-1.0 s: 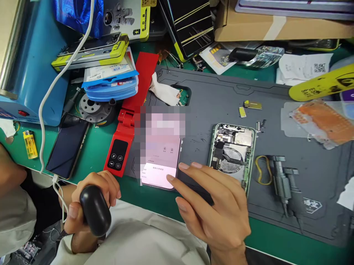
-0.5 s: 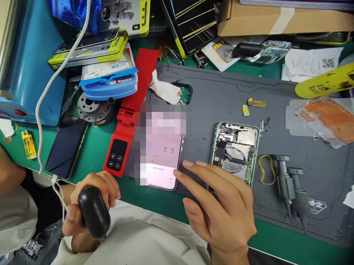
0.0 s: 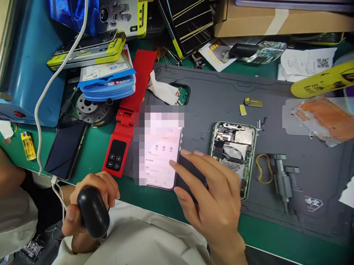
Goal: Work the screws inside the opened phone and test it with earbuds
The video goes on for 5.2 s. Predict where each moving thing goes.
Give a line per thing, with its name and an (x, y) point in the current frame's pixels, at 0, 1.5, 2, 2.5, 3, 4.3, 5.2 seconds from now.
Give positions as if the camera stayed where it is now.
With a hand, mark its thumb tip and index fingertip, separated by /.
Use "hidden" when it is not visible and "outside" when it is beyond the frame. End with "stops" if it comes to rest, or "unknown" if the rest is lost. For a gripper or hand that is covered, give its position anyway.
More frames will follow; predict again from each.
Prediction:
black earbud case: (93, 211) (92, 212) (92, 212) (90, 200) (87, 193) (93, 189) (94, 194)
left hand: (67, 216)/(105, 204) (65, 216)/(105, 203) (65, 215)/(104, 203) (47, 225)/(102, 188) (61, 207)/(95, 181) (70, 204)/(102, 179) (69, 202)/(101, 182)
right hand: (178, 186)/(173, 164) (180, 180)/(175, 163) (178, 182)/(172, 164) (174, 208)/(162, 178) (178, 203)/(173, 175) (167, 206)/(157, 176) (188, 197)/(174, 176)

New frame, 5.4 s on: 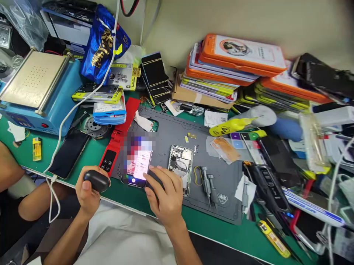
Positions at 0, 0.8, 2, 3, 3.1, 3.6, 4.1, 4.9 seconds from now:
black earbud case: (97, 180) (98, 179) (249, 231) (256, 217) (259, 217) (281, 212) (277, 213) (270, 215)
left hand: (86, 179)/(99, 175) (85, 178)/(99, 174) (128, 188)/(122, 173) (129, 189)/(122, 174) (129, 188)/(123, 172) (152, 166)/(136, 138) (152, 149)/(141, 125) (131, 159)/(138, 141)
right hand: (149, 186)/(145, 175) (145, 191)/(141, 171) (245, 238)/(258, 228) (260, 226)/(264, 216) (264, 228)/(266, 216) (289, 216)/(298, 207) (257, 202)/(247, 189) (225, 187)/(219, 177)

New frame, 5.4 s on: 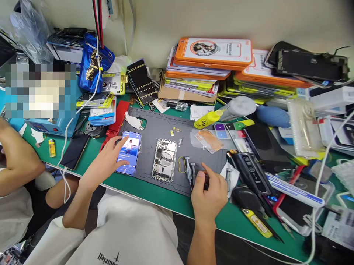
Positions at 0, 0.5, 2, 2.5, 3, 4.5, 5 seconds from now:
gray precision screwdriver: (194, 173) (194, 173) (194, 173) (194, 173) (194, 173) hidden (200, 169)
left hand: (126, 159)/(128, 137) (128, 148)/(125, 133) (140, 141)/(127, 123) (144, 140)/(129, 118) (142, 139)/(130, 118) (130, 167)/(128, 144) (141, 154)/(128, 132)

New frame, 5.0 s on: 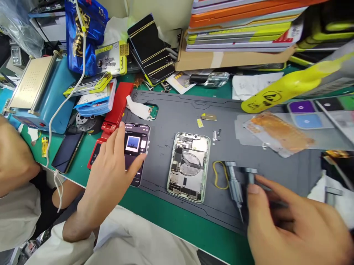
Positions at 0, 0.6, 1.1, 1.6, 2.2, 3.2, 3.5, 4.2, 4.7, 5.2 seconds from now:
gray precision screwdriver: (251, 184) (292, 201) (314, 211) (336, 229) (322, 212) (222, 206) (213, 208) (205, 201) (271, 231) (249, 214)
left hand: (144, 156)/(125, 124) (149, 144)/(135, 106) (147, 146)/(136, 111) (135, 159)/(123, 127) (142, 162)/(136, 132) (167, 189)/(177, 186) (166, 190)/(175, 186) (174, 185)/(177, 176) (177, 183)/(184, 187) (172, 188)/(167, 199)
right hand: (249, 181)/(261, 176) (294, 202)/(295, 199) (304, 213)/(317, 212) (301, 214)/outside (309, 209)/outside (198, 192)/(239, 201) (191, 190)/(220, 208) (198, 202)/(224, 203) (231, 209)/outside (223, 200)/(300, 212)

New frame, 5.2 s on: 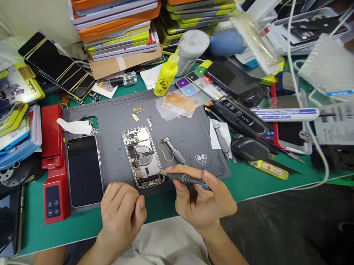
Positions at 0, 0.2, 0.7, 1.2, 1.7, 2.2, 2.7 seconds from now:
gray precision screwdriver: (189, 180) (180, 183) (182, 184) (202, 184) (183, 192) (170, 198) (175, 196)
left hand: (137, 195)/(140, 207) (138, 194)/(141, 202) (138, 189)/(143, 195) (148, 186)/(153, 185) (139, 185)/(144, 187) (142, 190)/(144, 196) (148, 186)/(149, 184)
right hand: (174, 178)/(199, 168) (166, 178)/(181, 174) (179, 189)/(193, 183) (182, 183)/(223, 167) (172, 189)/(197, 189) (161, 192)/(168, 202) (173, 193)/(187, 197)

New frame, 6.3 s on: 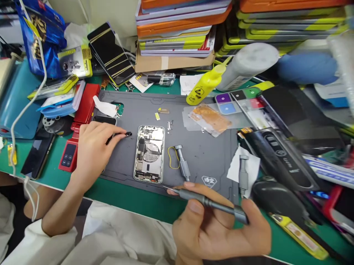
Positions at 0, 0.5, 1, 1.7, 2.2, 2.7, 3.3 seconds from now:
gray precision screwdriver: (209, 202) (168, 191) (213, 163) (215, 163) stops
gray precision screwdriver: (183, 163) (183, 163) (183, 163) (199, 175) (190, 167) (183, 169) (183, 169)
light gray precision screwdriver: (243, 175) (243, 175) hidden hidden hidden (253, 174) (310, 191)
left hand: (123, 135)/(125, 134) (117, 157)/(123, 148) (110, 157)/(116, 145) (108, 161)/(118, 159) (108, 161)/(118, 160) (111, 163)/(123, 164) (115, 167)/(124, 167)
right hand: (188, 197)/(243, 196) (155, 184)/(194, 182) (206, 166)/(220, 154) (190, 166)/(192, 164) (182, 163)/(187, 160) (247, 162)/(246, 161) (302, 186)/(336, 194)

